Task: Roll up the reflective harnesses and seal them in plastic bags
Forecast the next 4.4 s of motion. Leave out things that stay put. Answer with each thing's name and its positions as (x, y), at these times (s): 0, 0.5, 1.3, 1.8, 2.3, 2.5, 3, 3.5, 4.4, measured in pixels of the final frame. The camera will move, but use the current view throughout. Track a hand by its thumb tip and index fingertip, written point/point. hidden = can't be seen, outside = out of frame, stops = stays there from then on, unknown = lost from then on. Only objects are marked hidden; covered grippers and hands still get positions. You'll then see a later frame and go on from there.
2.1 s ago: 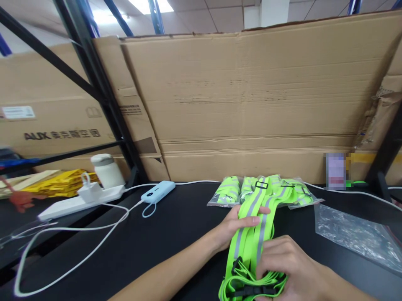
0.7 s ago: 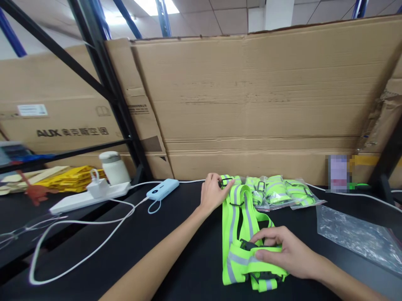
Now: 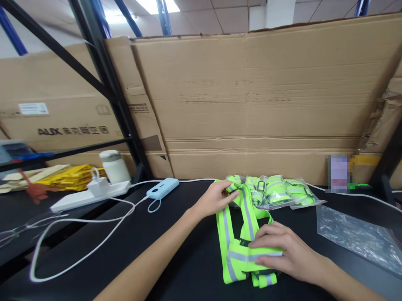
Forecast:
neon green reflective harness: (245, 237) (244, 245) (245, 245) (243, 238) (248, 251) (250, 254) (251, 256) (245, 254) (254, 264)
left hand: (238, 194)/(236, 192) (233, 181)/(230, 187) (241, 191)/(239, 185) (245, 193)/(246, 184) (252, 203)/(252, 194) (252, 202)/(251, 198) (250, 203)/(255, 201) (249, 199)/(252, 197) (268, 218)/(267, 210)
right hand: (255, 268)/(247, 250) outside/(244, 262) outside/(244, 267) (258, 271)/(248, 264) (257, 253)/(254, 246) (257, 252)/(259, 253) (256, 257)/(255, 257) outside/(251, 263) (251, 258)/(251, 252)

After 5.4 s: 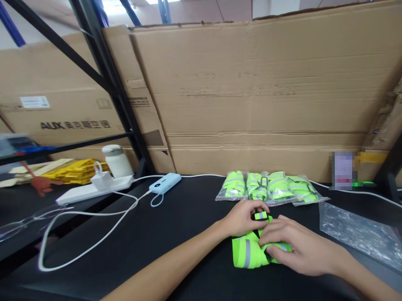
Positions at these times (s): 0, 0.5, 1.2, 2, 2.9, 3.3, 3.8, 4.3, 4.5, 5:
neon green reflective harness: (256, 248) (267, 249) (270, 246) (273, 241) (276, 240) (280, 240) (280, 242) (280, 242) (279, 238) (278, 234)
left hand: (269, 226)/(270, 215) (269, 223)/(271, 208) (250, 231)/(251, 217) (261, 237)/(256, 222) (263, 230)/(261, 216) (263, 232)/(264, 217) (263, 234)/(264, 219) (263, 234)/(265, 219) (263, 233)/(265, 220) (261, 231)/(265, 218)
right hand: (269, 248)/(262, 256) (265, 238)/(268, 250) (263, 239)/(261, 241) (265, 220)/(277, 235) (269, 237)/(274, 225) (273, 220)/(274, 221) (276, 216)/(272, 217) (278, 218)/(275, 216) (276, 212)/(274, 214) (275, 212)/(273, 213)

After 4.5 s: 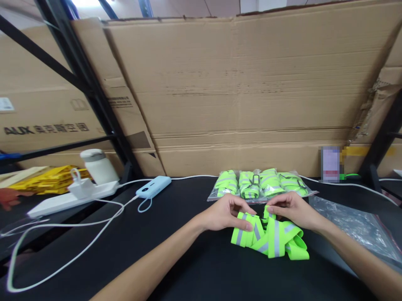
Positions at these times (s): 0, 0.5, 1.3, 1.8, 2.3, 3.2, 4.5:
neon green reflective harness: (269, 235) (268, 231) (265, 228) (264, 229) (261, 230) (258, 218) (267, 216)
left hand: (253, 232)/(255, 219) (252, 229)/(256, 217) (254, 224)/(255, 213) (255, 223)/(254, 212) (256, 225)/(255, 214) (258, 216)/(251, 195) (264, 227)/(267, 224)
right hand: (266, 209)/(265, 212) (265, 209)/(264, 210) (268, 208)/(263, 209) (270, 211)/(264, 213) (272, 215)/(254, 211) (258, 231)/(253, 202) (266, 219)/(266, 221)

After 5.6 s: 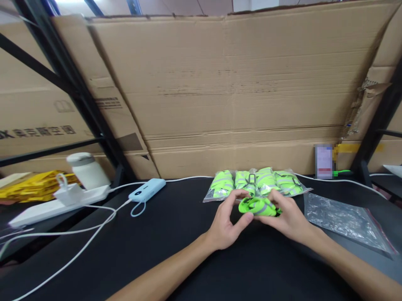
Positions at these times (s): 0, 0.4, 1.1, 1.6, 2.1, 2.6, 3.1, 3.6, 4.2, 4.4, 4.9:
neon green reflective harness: (259, 207) (293, 187) (305, 178) (290, 199) (296, 194) (285, 213) (284, 219) (275, 231) stops
clear plastic zip bag: (345, 222) (345, 222) (303, 230) (265, 241) (263, 222) (243, 197) (240, 186) (246, 177) (244, 173) (244, 172) (247, 168)
left hand: (251, 213)/(249, 196) (279, 240)/(275, 236) (288, 250)/(277, 236) (279, 257)/(271, 223) (260, 236)/(270, 230) (254, 222)/(252, 205) (240, 203)/(246, 205) (240, 203)/(252, 192) (240, 204)/(254, 190) (241, 204)/(256, 192) (246, 207)/(262, 198)
right hand: (259, 213)/(269, 209) (293, 166)/(292, 165) (308, 159)/(303, 161) (283, 178)/(280, 176) (290, 173)/(284, 177) (274, 187)/(270, 185) (270, 192)/(266, 189) (261, 209)/(255, 197) (258, 209)/(256, 199) stops

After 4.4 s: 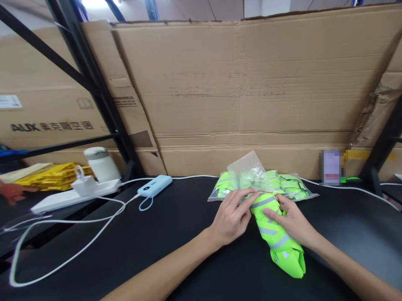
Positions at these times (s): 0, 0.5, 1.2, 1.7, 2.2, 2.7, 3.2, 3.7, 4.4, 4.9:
clear plastic zip bag: (250, 173) (254, 169) (256, 175) (257, 182) (257, 183) (257, 182) (253, 180) (250, 183) (249, 182) (249, 177)
left hand: (246, 205)/(262, 194) (250, 209)/(268, 200) (253, 211)/(269, 204) (251, 204)/(259, 198) (253, 209)/(263, 207) (254, 205)/(262, 200) (254, 206)/(263, 203) (250, 200)/(252, 195) (251, 198)/(245, 192) (253, 204)/(257, 205)
right hand: (263, 209)/(263, 202) (263, 209)/(264, 202) (265, 207)/(273, 200) (264, 208)/(264, 196) (264, 209)/(265, 199) (263, 210)/(264, 199) (263, 210)/(264, 197) (264, 218)/(270, 198) (264, 209)/(267, 203) (261, 213)/(259, 200)

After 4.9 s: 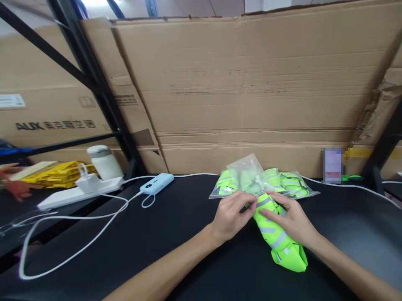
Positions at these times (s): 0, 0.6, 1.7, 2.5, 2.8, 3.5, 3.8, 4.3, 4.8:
neon green reflective harness: (280, 230) (279, 229) (272, 223) (263, 213) (264, 213) (261, 210) stops
left hand: (254, 202)/(257, 203) (259, 207)/(261, 206) (271, 214)/(266, 195) (263, 202)/(258, 191) (263, 202)/(257, 192) (261, 200)/(257, 191) (258, 199)/(255, 190) (255, 196)/(254, 192) (255, 195)/(242, 190)
right hand: (262, 211)/(260, 197) (265, 206)/(268, 189) (271, 204)/(272, 184) (269, 201)/(269, 188) (273, 198)/(269, 191) (274, 198)/(278, 190) (273, 198)/(269, 185) (272, 203)/(266, 188) (272, 201)/(271, 182)

